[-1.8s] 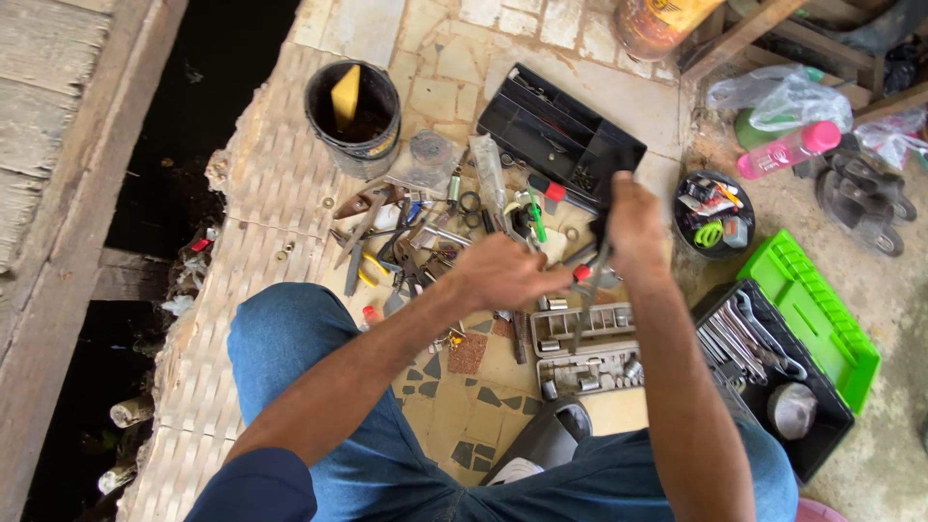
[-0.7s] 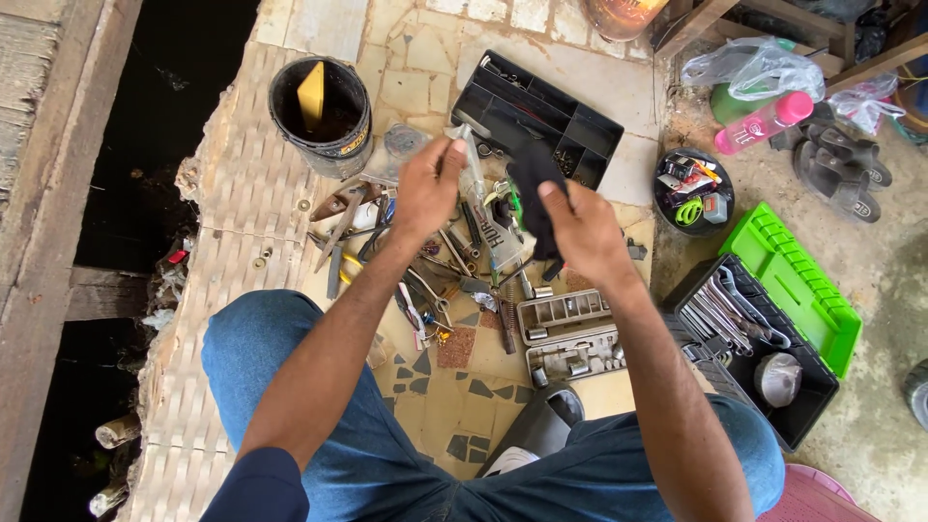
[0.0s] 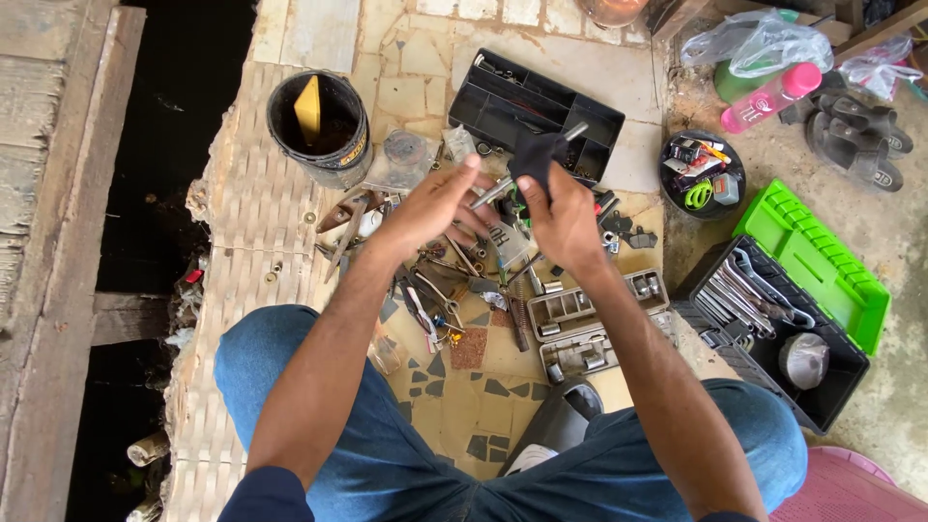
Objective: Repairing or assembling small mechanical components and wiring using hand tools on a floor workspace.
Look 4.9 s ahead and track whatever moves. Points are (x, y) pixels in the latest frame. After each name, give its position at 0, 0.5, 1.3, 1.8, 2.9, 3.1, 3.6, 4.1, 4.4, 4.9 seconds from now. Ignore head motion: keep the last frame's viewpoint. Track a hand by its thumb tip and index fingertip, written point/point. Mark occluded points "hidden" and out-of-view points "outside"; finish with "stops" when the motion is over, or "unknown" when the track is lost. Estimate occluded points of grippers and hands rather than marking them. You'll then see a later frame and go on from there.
metal T-handle socket wrench: (536, 181) (474, 162) (536, 227) (554, 224) (541, 219) (556, 210) (541, 227) (471, 165) (495, 171) (497, 180)
black cloth rag: (535, 160) (502, 178) (506, 200) (480, 200) (495, 188) (515, 178) (481, 199) (512, 185) (558, 185) (564, 169)
left hand: (482, 157)/(490, 183) (423, 124)/(417, 176) (488, 196)/(524, 168) (480, 178)/(475, 174) (473, 161)/(490, 143) (507, 205)/(498, 136) (492, 179)/(476, 174) (423, 135)/(405, 115) (442, 148)/(447, 129) (439, 149)/(439, 130)
right hand: (525, 179)/(524, 184) (514, 195)/(521, 189) (503, 210)/(511, 213) (498, 212)/(494, 214) (495, 204)/(507, 218) (506, 204)/(524, 205) (494, 220)/(502, 215) (530, 200)/(535, 192) (557, 181)/(566, 212) (563, 174)/(568, 208)

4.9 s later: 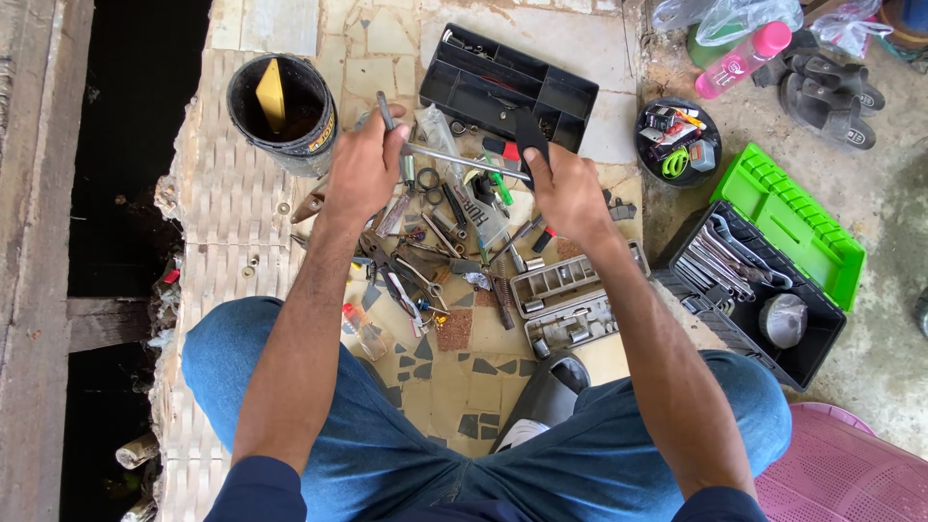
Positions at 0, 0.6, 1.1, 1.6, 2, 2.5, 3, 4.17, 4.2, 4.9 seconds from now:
metal T-handle socket wrench: (464, 161) (475, 151) (475, 180) (515, 196) (460, 169) (386, 143) (468, 198) (483, 191) (486, 193) (432, 148)
black cloth rag: (531, 145) (549, 133) (525, 125) (508, 154) (495, 175) (472, 195) (475, 160) (502, 139) (503, 140) (481, 138)
left hand: (403, 133)/(402, 113) (397, 131)/(433, 126) (416, 160)/(411, 196) (453, 178)/(458, 206) (422, 138)/(408, 136) (377, 118)/(401, 106) (477, 172)/(493, 200) (483, 198)/(470, 208) (486, 200)/(472, 209) (441, 139)/(428, 164)
right hand: (530, 151)/(538, 185) (554, 138)/(552, 171) (532, 149)/(549, 160) (561, 164)/(581, 188) (492, 180)/(509, 216) (464, 188)/(478, 226) (496, 139)/(486, 169) (507, 138)/(511, 165) (509, 134)/(510, 165) (496, 130)/(487, 156)

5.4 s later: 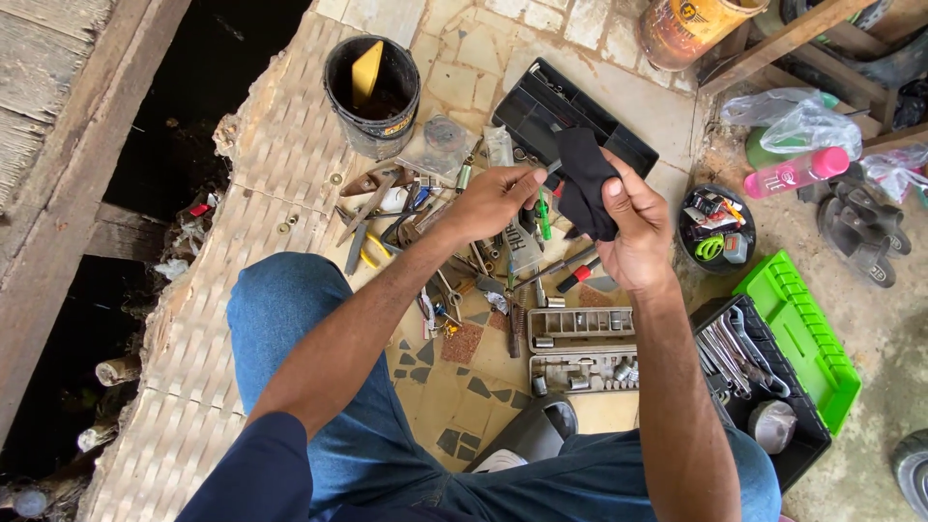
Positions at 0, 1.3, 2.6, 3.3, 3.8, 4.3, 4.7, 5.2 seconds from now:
metal T-handle socket wrench: (525, 188) (467, 157) (468, 165) (541, 146) (542, 190) (591, 247) (586, 243) (596, 249)
black cloth rag: (586, 181) (505, 221) (540, 214) (579, 190) (581, 203) (541, 245) (530, 236) (529, 221)
left hand: (542, 165)/(536, 205) (441, 107)/(461, 113) (438, 112)/(458, 134) (516, 157)/(532, 144) (495, 136)/(510, 161) (557, 202)/(576, 202) (544, 181)/(551, 197) (544, 207)/(559, 191)
right hand: (606, 175)/(593, 145) (512, 225)/(500, 213) (528, 211)/(518, 195) (597, 203)/(592, 199) (580, 218)/(582, 215) (542, 228)/(534, 239) (539, 219)/(533, 236) (530, 221)/(517, 209)

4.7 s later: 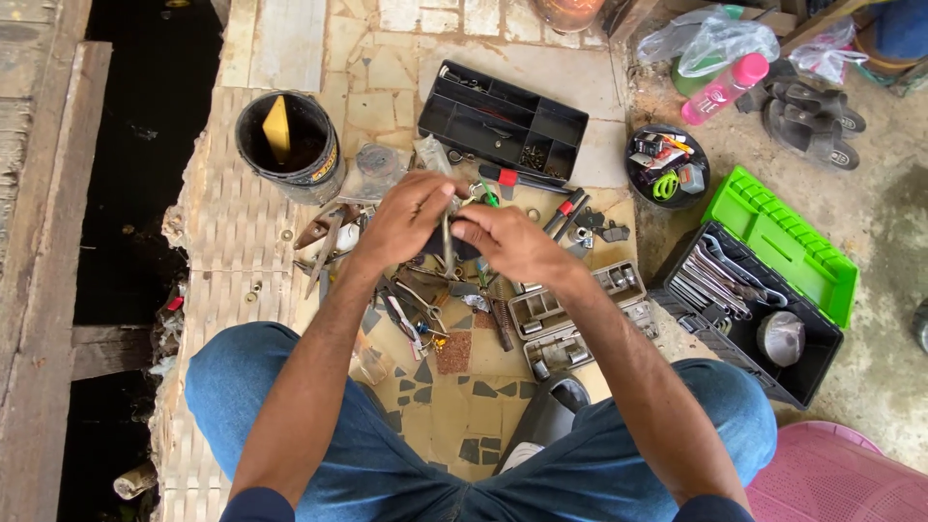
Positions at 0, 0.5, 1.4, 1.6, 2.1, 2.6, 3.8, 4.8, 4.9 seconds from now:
metal T-handle socket wrench: (510, 232) (519, 235) (526, 225) (529, 234) (515, 229) (517, 225) (511, 234) (447, 187) (447, 187)
black cloth rag: (455, 242) (451, 227) (462, 222) (466, 210) (458, 214) (449, 215) (453, 221) (488, 210) (490, 213)
left hand: (448, 186)/(465, 198) (449, 213)/(464, 192) (454, 224)/(441, 243) (451, 238)/(472, 239) (443, 247)/(442, 260) (446, 259)/(438, 259) (456, 248)/(453, 211) (381, 134)/(391, 168) (378, 138)/(390, 172)
right hand: (457, 223)/(459, 241) (451, 228)/(437, 220) (464, 213)/(459, 212) (468, 214)/(453, 204) (461, 220)/(457, 213) (457, 225)/(459, 218) (455, 229)/(454, 226) (485, 204)/(496, 206) (487, 204)/(504, 209)

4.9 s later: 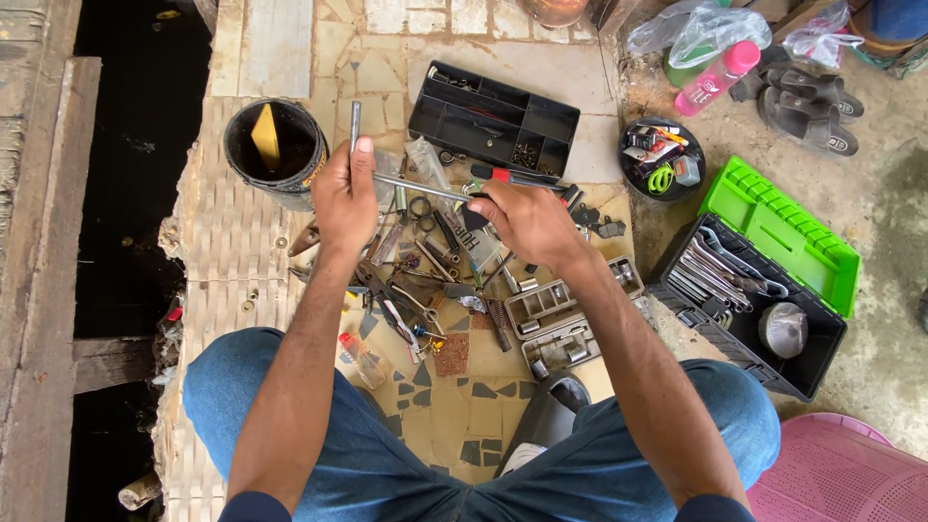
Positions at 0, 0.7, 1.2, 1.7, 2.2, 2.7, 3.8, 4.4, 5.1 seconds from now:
metal T-handle socket wrench: (432, 190) (469, 211) (471, 212) (468, 214) (485, 240) (470, 202) (471, 164) (485, 180) (443, 156)
black cloth rag: (477, 215) (496, 192) (512, 191) (517, 188) (498, 175) (515, 195) (452, 200) (545, 164) (514, 193)
left hand: (360, 144)/(375, 178) (408, 184)/(420, 214) (400, 188)/(417, 218) (400, 189)/(420, 218) (465, 260)/(473, 268) (391, 184)/(402, 188) (403, 178)/(405, 172) (421, 182)/(433, 192) (300, 166)/(373, 115)
right hand: (474, 206)/(491, 210) (502, 176)/(517, 200) (524, 160)/(530, 197) (551, 165)/(537, 200) (526, 158)/(506, 167) (537, 166)/(526, 194) (441, 198)/(443, 178) (562, 149)/(557, 152) (514, 166)/(505, 195)

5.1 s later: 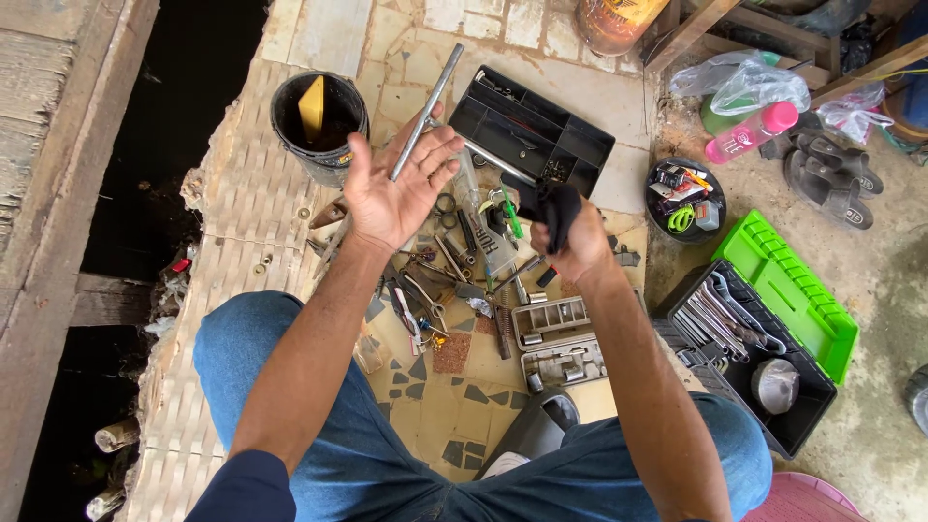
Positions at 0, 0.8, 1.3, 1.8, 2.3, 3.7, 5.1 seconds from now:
metal T-handle socket wrench: (493, 160) (436, 177) (517, 236) (518, 229) (458, 187) (475, 185) (439, 248)
black cloth rag: (552, 207) (512, 221) (505, 199) (498, 221) (471, 235) (515, 192) (574, 199)
left hand: (357, 143)/(433, 107) (421, 144)/(457, 166) (520, 237)/(511, 262) (485, 181)/(477, 201) (396, 109)/(386, 131) (487, 186)/(488, 200) (484, 241)/(464, 249)
right hand: (557, 181)/(543, 208) (531, 199)/(515, 214) (519, 175)/(510, 200) (496, 199)/(500, 221) (477, 216)/(478, 239) (518, 173)/(521, 157) (578, 172)/(575, 192)

